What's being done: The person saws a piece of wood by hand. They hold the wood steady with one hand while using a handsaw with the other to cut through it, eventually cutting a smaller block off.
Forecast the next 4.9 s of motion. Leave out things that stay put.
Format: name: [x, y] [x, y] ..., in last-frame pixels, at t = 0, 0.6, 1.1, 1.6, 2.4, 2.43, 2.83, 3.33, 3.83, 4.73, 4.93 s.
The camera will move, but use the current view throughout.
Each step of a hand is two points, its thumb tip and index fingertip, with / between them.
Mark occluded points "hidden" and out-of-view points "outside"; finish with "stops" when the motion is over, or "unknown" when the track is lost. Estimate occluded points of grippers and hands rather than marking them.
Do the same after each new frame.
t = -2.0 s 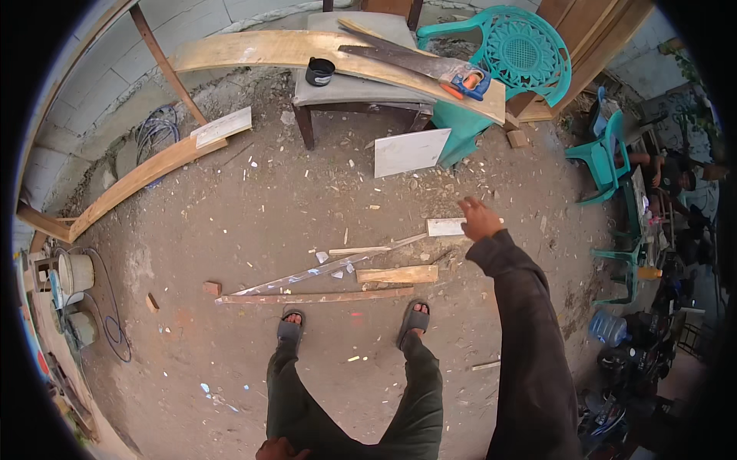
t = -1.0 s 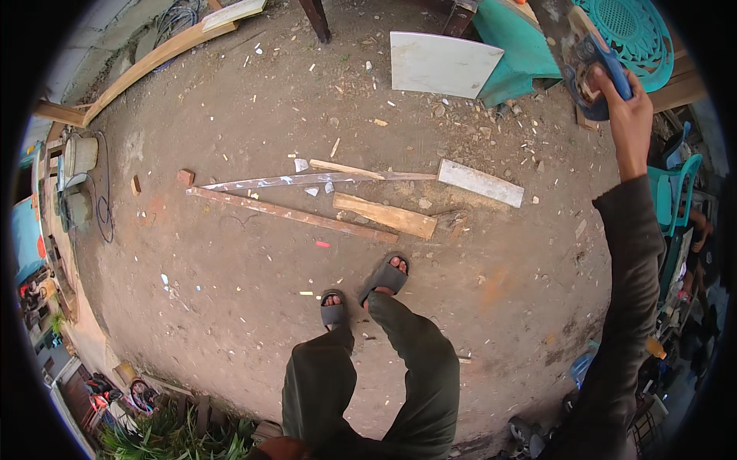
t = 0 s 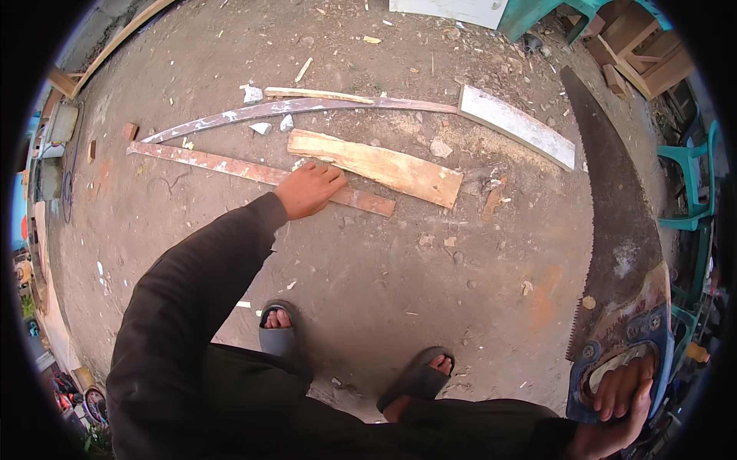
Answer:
handsaw with blue handle: [622, 244] [638, 320] [608, 268] [659, 245] [650, 255] [640, 261] [581, 280] [580, 287] [577, 283] [574, 267] [583, 269]
short pale wooden plank: [379, 164] [371, 168] [415, 177] [502, 135] [571, 221] [570, 222] [556, 223] [555, 232] [551, 226] [567, 224] [572, 227]
short white painted board: [519, 125] [519, 125] [519, 125] [519, 125] [527, 225] [529, 228] [470, 224] stops
left hand: [322, 200]/[335, 182] [361, 174]/[376, 143] [382, 202]/[395, 164] [455, 159]/[456, 119] [524, 229]/[536, 188] [524, 233]/[536, 191] [515, 228]/[537, 195] [507, 235]/[536, 201] [520, 236]/[537, 201] [549, 230]/[560, 196] [552, 240]/[563, 206]
right hand: [649, 382]/[640, 362] [638, 418]/[631, 401] [662, 398]/[651, 392] [681, 353]/[665, 353] [625, 313]/[621, 312] [615, 314]/[612, 314] [560, 334]/[556, 333] [555, 337]/[554, 331] [552, 338]/[547, 344] [554, 326]/[554, 327] [562, 324]/[562, 328]

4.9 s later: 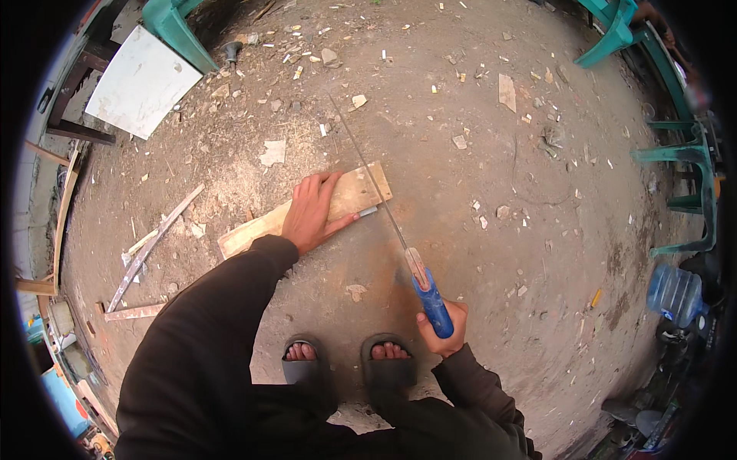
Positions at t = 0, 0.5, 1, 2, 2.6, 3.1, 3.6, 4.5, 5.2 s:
handsaw with blue handle: [397, 230] [401, 230] [402, 232] [406, 244] [394, 217] [397, 226] [405, 239] [399, 224] [398, 216]
right hand: [418, 311]/[427, 314] [416, 314]/[426, 319] [427, 318]/[433, 317] [428, 322]/[433, 324] [423, 301]/[428, 303] [421, 308]/[424, 306] [429, 322]/[439, 323] [426, 312]/[433, 312] [427, 299]/[434, 302]

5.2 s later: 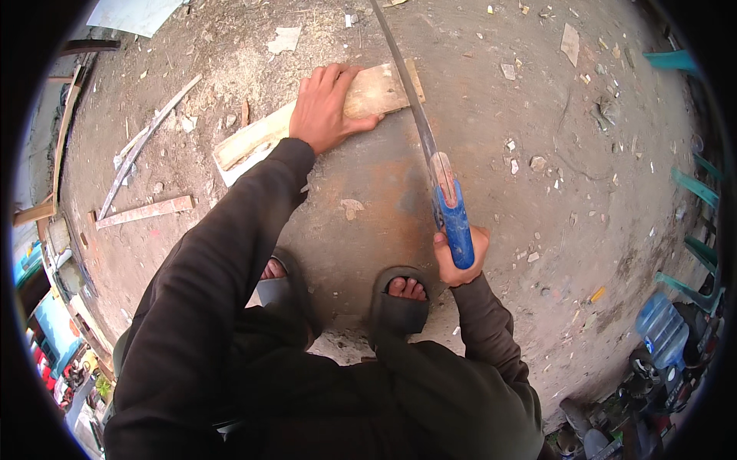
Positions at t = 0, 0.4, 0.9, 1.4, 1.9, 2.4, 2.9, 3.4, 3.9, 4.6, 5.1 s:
handsaw with blue handle: [424, 132] [427, 135] [434, 166] [423, 142] [436, 190] [434, 171] [429, 167] [421, 181] [411, 148] [421, 143] [432, 193]
right hand: [436, 238]/[443, 244] [437, 249]/[448, 256] [445, 273]/[444, 265] [432, 256]/[434, 253] [439, 296]/[445, 297] [441, 283]/[446, 282] [435, 276]/[441, 277] [426, 290]/[431, 285] [417, 261]/[420, 255] [431, 259]/[433, 255] [439, 297]/[442, 292]

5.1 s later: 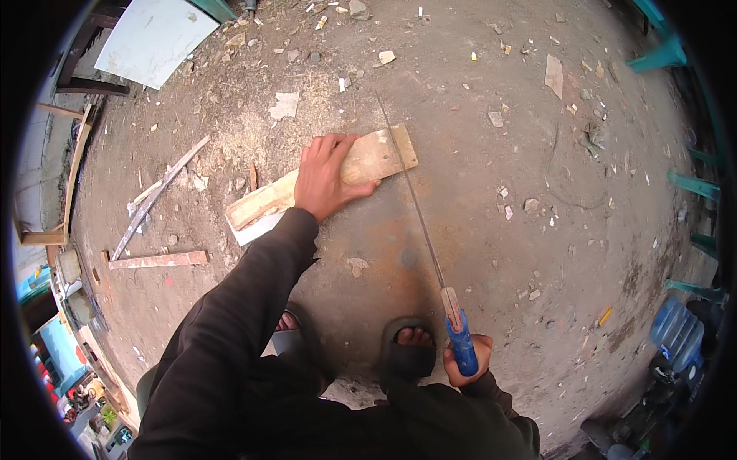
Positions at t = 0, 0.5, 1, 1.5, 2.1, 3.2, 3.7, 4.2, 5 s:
handsaw with blue handle: [431, 247] [414, 206] [431, 252] [427, 227] [431, 244] [422, 246] [411, 214] [423, 246] [436, 255]
right hand: [442, 343]/[445, 337] [431, 317]/[437, 316] [441, 351]/[448, 354] [440, 333]/[446, 333] [441, 348]/[449, 350] [430, 335]/[433, 334] [423, 310]/[428, 310] [438, 343]/[444, 344] [448, 348]/[450, 345]

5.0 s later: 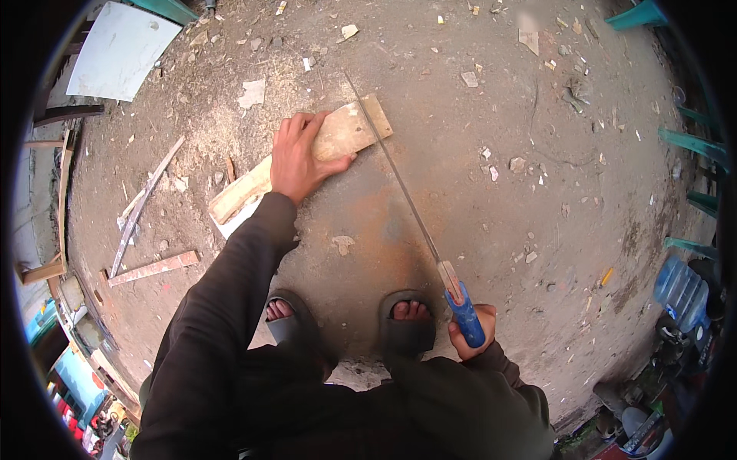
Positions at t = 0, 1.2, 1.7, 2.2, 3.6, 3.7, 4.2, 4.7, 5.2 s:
handsaw with blue handle: [419, 224] [400, 185] [419, 225] [394, 180] [402, 209] [405, 212] [392, 184] [400, 181] [414, 221]
right hand: [442, 319]/[444, 317] [426, 290]/[431, 289] [440, 323]/[445, 322] [419, 284]/[428, 285] [422, 299]/[429, 303] [425, 304]/[432, 309] [413, 290]/[421, 290] [418, 288]/[430, 293] [431, 316]/[440, 317]

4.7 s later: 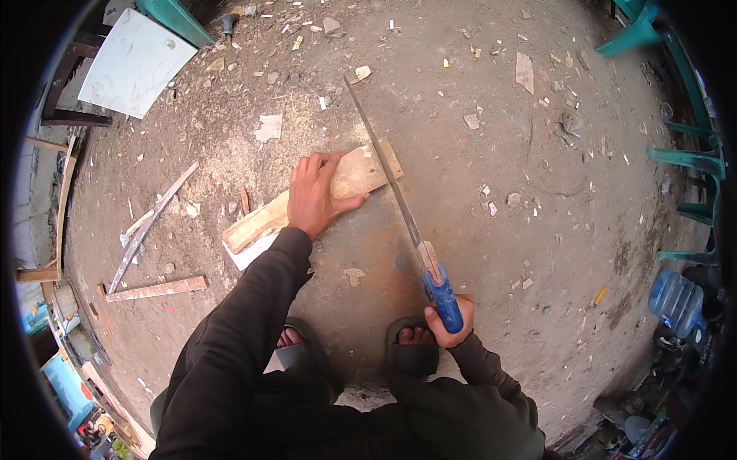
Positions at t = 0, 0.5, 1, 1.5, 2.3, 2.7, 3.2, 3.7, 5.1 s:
handsaw with blue handle: [408, 216] [420, 253] [426, 249] [417, 241] [431, 263] [430, 246] [436, 254] [481, 235] [382, 138]
left hand: [359, 192]/[339, 153] [359, 194]/[338, 153] [360, 193]/[338, 153] [361, 190]/[337, 151] [362, 194]/[340, 155] [361, 191]/[336, 150] [363, 200]/[344, 155] [364, 204]/[349, 161] [365, 179]/[361, 163]
right hand: [426, 313]/[436, 317] [438, 338]/[446, 339] [446, 335]/[452, 337] [439, 330]/[448, 332] [454, 355]/[461, 357] [461, 342]/[471, 345] [474, 359]/[485, 361] [520, 374]/[536, 375] [439, 233]/[449, 236]

